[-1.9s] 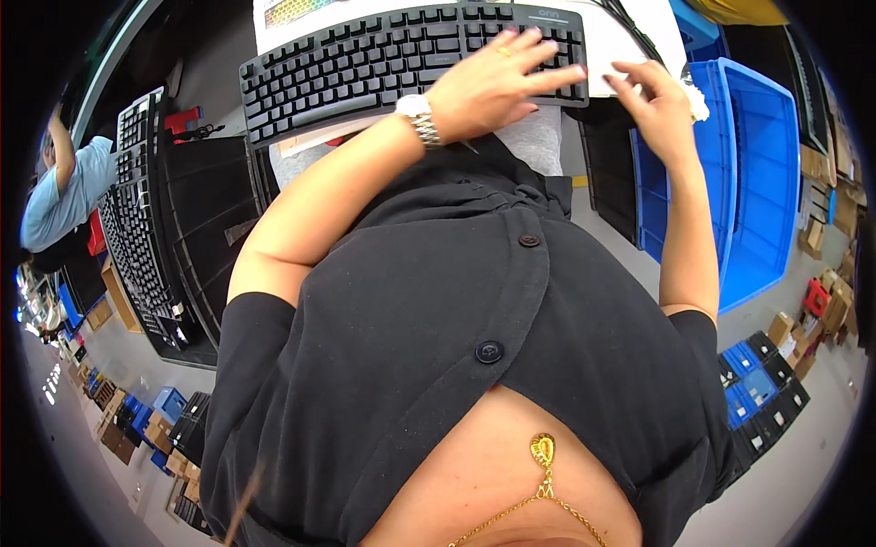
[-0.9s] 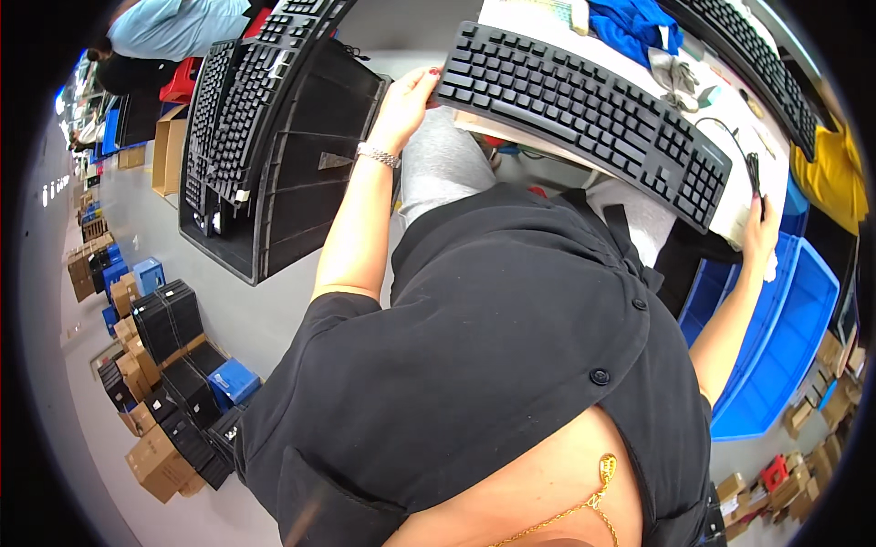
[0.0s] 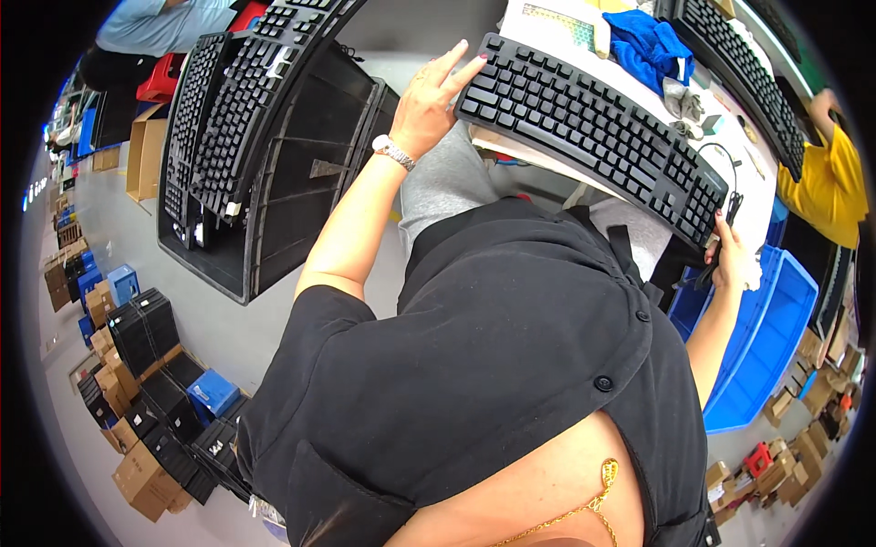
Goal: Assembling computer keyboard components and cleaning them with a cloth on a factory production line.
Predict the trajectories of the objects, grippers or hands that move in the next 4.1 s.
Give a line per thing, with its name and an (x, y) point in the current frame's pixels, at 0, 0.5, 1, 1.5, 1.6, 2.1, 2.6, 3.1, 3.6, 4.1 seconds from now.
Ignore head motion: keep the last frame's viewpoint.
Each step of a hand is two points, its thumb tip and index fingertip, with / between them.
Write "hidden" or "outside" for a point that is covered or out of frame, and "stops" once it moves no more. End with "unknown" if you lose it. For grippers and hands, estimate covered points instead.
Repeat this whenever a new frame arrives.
black keyboard with bundled cable: (600, 130) (609, 139) (636, 122) (646, 107) (642, 97) (637, 119) (615, 135) (630, 129) (641, 128) (654, 166)
left hand: (456, 94)/(480, 61) (452, 102)/(494, 70) (458, 81)/(490, 42) (466, 53)/(488, 25) (475, 45)/(492, 21) (490, 38)/(493, 38) (483, 26)/(479, 48) (470, 62)/(475, 48) (496, 60)/(486, 41) (533, 119)/(515, 74)
right hand: (722, 218)/(715, 221) (725, 211)/(715, 219) (758, 215)/(742, 190) (756, 204)/(746, 178) (756, 203)/(748, 189) (768, 196)/(757, 200) (742, 178)/(735, 193) (753, 188)/(746, 200) (747, 190)/(739, 202) (736, 229)/(731, 224)

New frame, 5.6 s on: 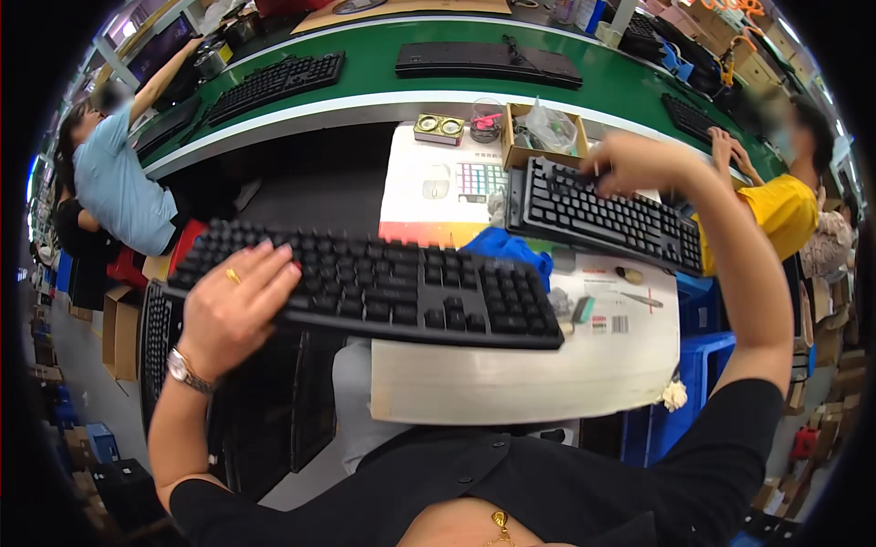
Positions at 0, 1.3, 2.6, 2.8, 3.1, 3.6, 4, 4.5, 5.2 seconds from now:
black keyboard with bundled cable: (370, 284) (391, 2) (542, 74) (542, 74) (542, 74) hidden hidden hidden hidden
black keyboard with bundled cable: (487, 63) (528, 59) (705, 307) (695, 324) (621, 385) (490, 367) (495, 362) (500, 381) (500, 381)
gray-green sanding sponge: (583, 309) (583, 309) (583, 309) (583, 309) (583, 309) (583, 309) (583, 309) (583, 309) (600, 288)
left hand: (265, 296)/(291, 263) (365, 13)/outside (567, 105)/(571, 96) (633, 241)/(631, 214) (587, 354)/(549, 332) (452, 340)/(420, 344) (454, 337)/(425, 324) (535, 430)/(551, 404) (539, 423)/(558, 399)
right hand: (605, 189)/(591, 179) (557, 55)/(561, 64) (766, 346)/(767, 333) (723, 350)/(723, 342) (641, 405)/(638, 398) (560, 446)/(555, 443) (648, 381)/(641, 383) (635, 281)/(637, 278) (601, 278)/(609, 265)

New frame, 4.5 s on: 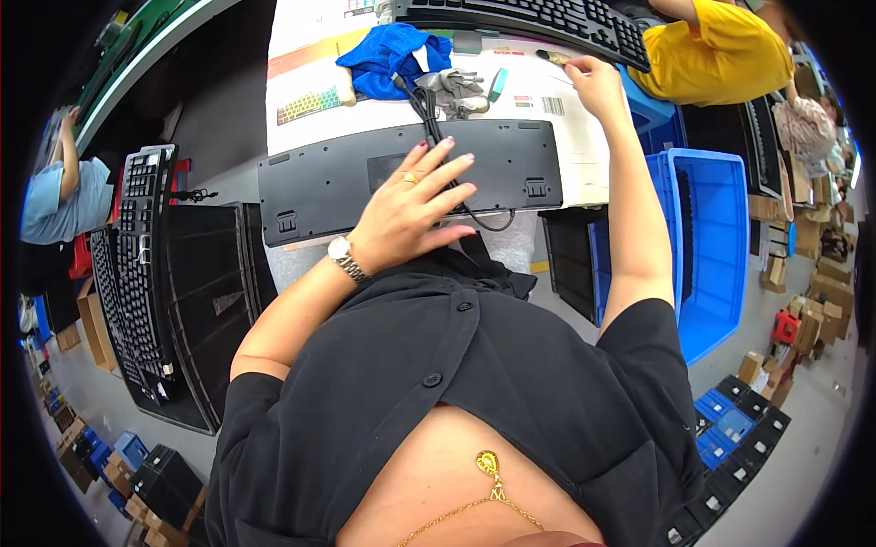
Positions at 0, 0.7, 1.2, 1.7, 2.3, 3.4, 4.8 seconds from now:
gray-green sanding sponge: (498, 85) (519, 70) stops
gray-green sanding sponge: (467, 41) (467, 41) (469, 42) (597, 148) (567, 155) (561, 143) (562, 140)
left hand: (463, 228)/(471, 187) (471, 223)/(485, 188) (467, 219)/(486, 189) (458, 212)/(495, 188) stops
right hand: (566, 70)/(570, 70) (523, 67)/(533, 58) (473, 51)/(476, 31) (590, 161)/(598, 139) (570, 180)/(578, 159) (566, 168)/(569, 150) (566, 166)/(568, 152)

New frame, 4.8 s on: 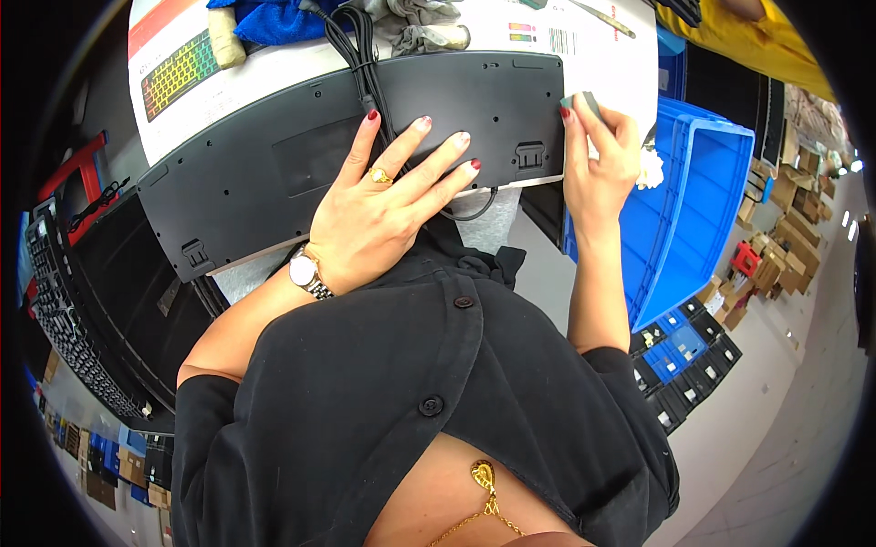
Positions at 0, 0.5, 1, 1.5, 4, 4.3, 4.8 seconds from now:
gray-green sanding sponge: (580, 107) (580, 110) (576, 128) (574, 109) (572, 93) (573, 94) (574, 121)

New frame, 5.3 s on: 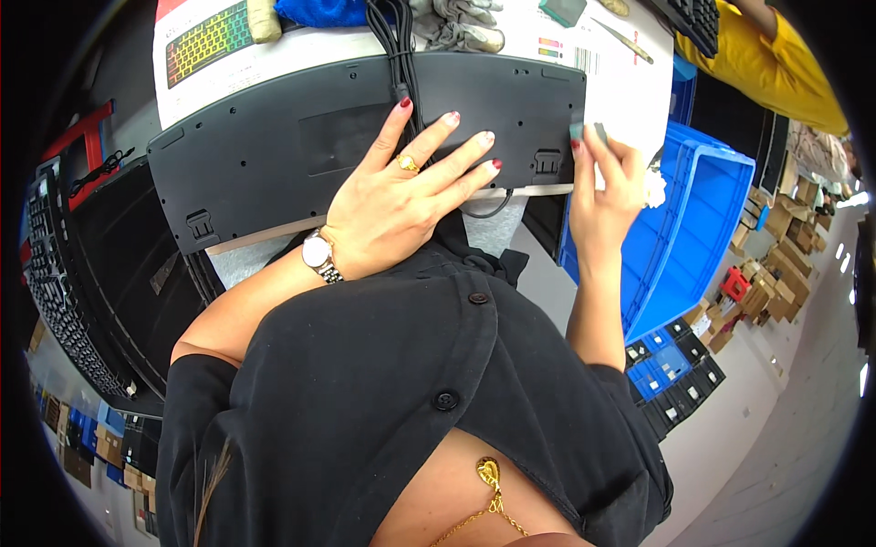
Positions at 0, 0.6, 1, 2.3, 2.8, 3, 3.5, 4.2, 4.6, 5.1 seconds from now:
gray-green sanding sponge: (589, 134) (589, 110) (608, 27) outside stops
gray cloth: (454, 19) (454, 19) (454, 19) (588, 126) (609, 74) (668, 97) (592, 114) outside stops
small cloth-wrapped polishing tool: (474, 40) (474, 40) (474, 40) (474, 40) (474, 40) (474, 40) (474, 40) (474, 40) (455, 29) (506, 78)
right hand: (581, 135)/(587, 117) (582, 143)/(589, 126) (597, 37)/(607, 21) (571, 115)/(578, 117) (598, 60)/(606, 67) (663, 82)/(661, 83) (578, 114)/(592, 114) outside (478, 18)/(483, 7) (558, 51)/(552, 29)

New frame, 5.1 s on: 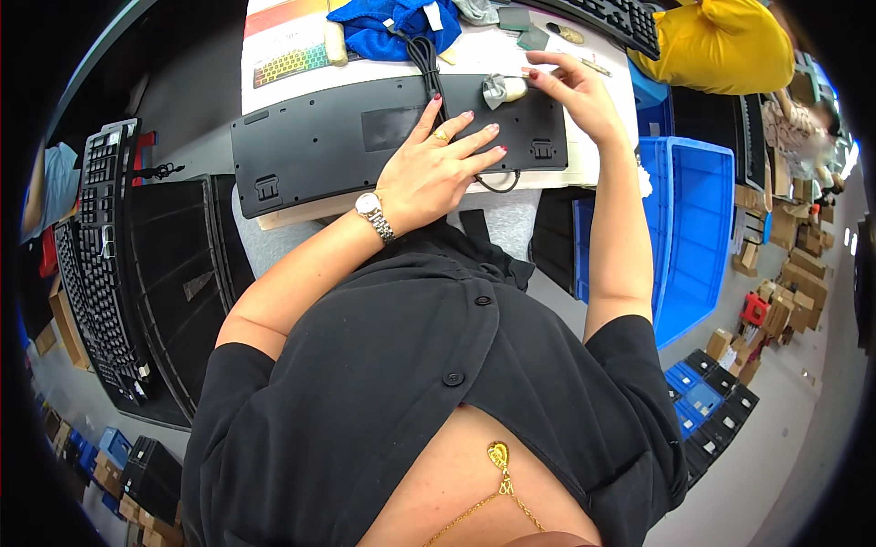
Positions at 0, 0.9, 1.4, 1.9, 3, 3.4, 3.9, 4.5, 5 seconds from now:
small cloth-wrapped polishing tool: (502, 90) (571, 150) (564, 85) (573, 129) (569, 132) (555, 91) (571, 125) (573, 151) (575, 126)
right hand: (538, 78)/(532, 65) (569, 156)/(567, 136) (565, 100)/(561, 82) (572, 139)/(567, 121) (573, 143)/(567, 124) (558, 111)/(552, 94) (569, 131)/(565, 114) (573, 154)/(570, 139) (570, 130)/(571, 117)

